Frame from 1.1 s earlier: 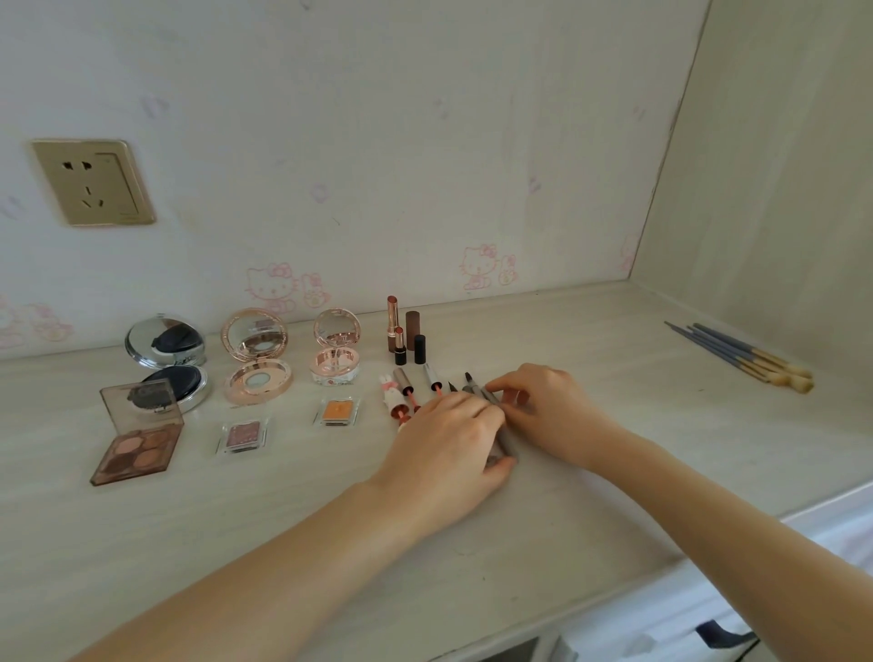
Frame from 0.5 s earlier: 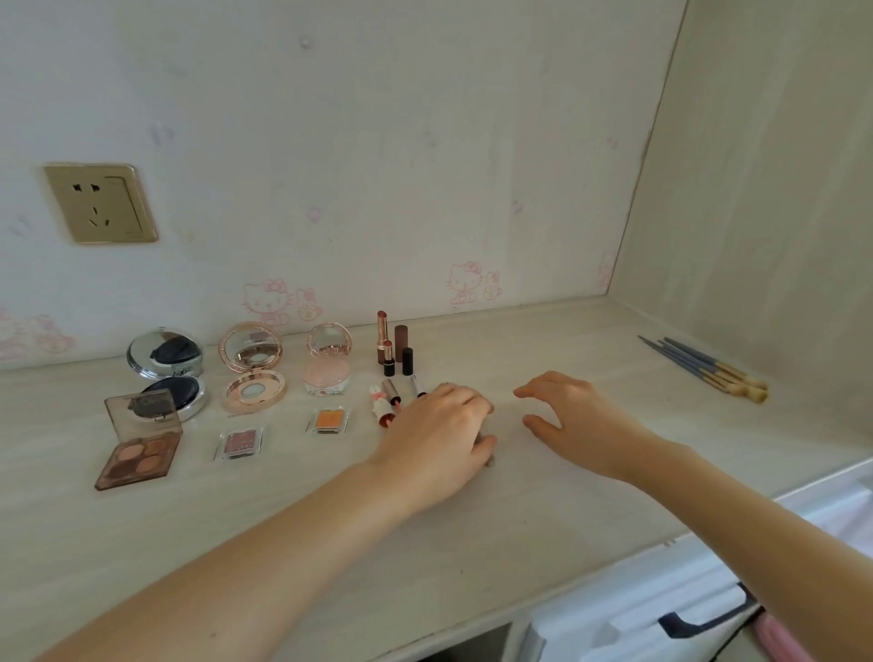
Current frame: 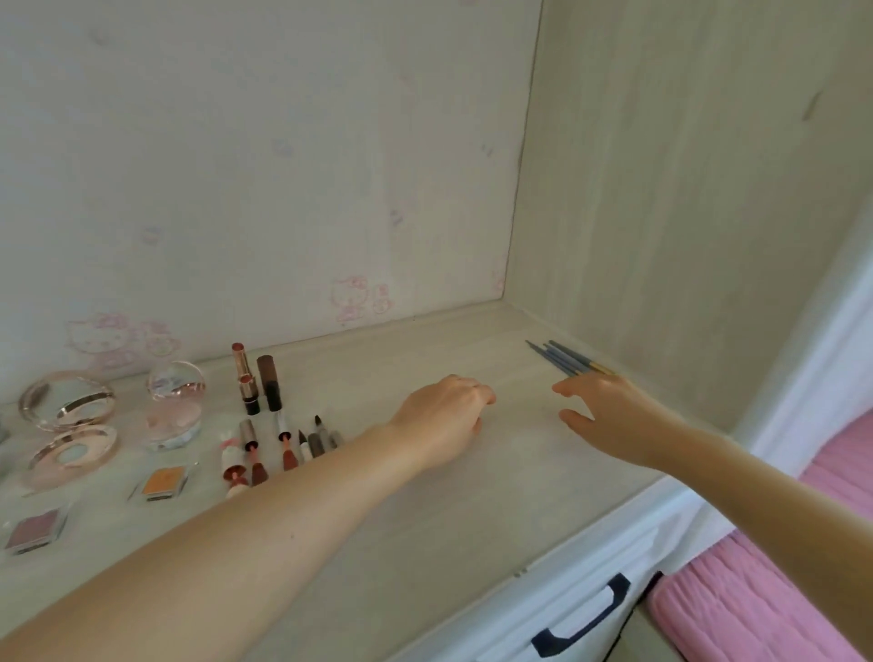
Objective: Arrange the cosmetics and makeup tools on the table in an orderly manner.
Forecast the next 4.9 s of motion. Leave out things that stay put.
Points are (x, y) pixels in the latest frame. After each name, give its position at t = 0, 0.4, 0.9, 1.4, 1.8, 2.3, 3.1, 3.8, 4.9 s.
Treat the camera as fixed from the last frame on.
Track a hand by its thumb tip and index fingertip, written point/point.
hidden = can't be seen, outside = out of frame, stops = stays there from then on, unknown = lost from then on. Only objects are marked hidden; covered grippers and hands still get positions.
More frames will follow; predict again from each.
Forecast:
bunch of blue-handled makeup brushes: (562, 366) (562, 366) (570, 371) (565, 374) (559, 373) (543, 369) (322, 409) outside outside
pair of blue-handled makeup brushes, thick and thin: (587, 360) (587, 360) (586, 364) (597, 367) (606, 366) (609, 351) (464, 355) (120, 468) (26, 578)
left hand: (470, 408)/(493, 391) (540, 375)/(564, 355) (549, 361)/(563, 359) (549, 359)/(565, 360) (542, 359)/(546, 359) (507, 363)/(526, 363) (318, 413)/(301, 432) outside outside
right hand: (557, 409)/(552, 384) (604, 363)/(600, 350) (573, 359)/(582, 351) (590, 370)/(599, 367) (593, 370)/(606, 373) (598, 353)/(612, 353) (454, 361)/(438, 368) (122, 476)/(89, 502) (31, 583)/(0, 614)

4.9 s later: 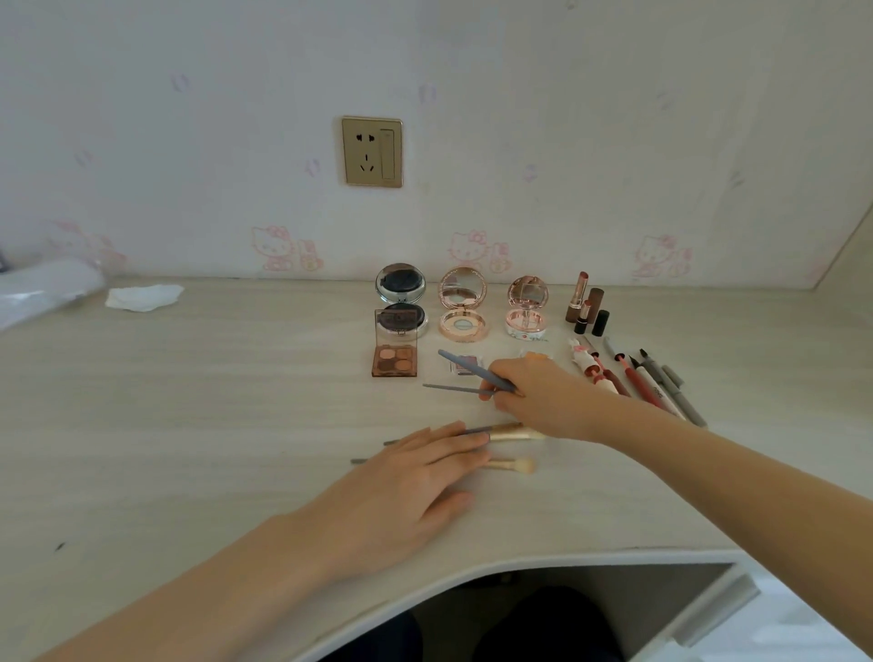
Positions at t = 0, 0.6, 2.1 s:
bunch of blue-handled makeup brushes: (457, 448) (456, 449) (464, 419)
pair of blue-handled makeup brushes, thick and thin: (502, 386) (471, 404) (467, 400)
left hand: (473, 485)/(501, 438) (442, 473)/(470, 456) (453, 417)/(460, 368)
right hand: (494, 392)/(497, 401) (461, 400)/(465, 405) (503, 422)/(506, 371)

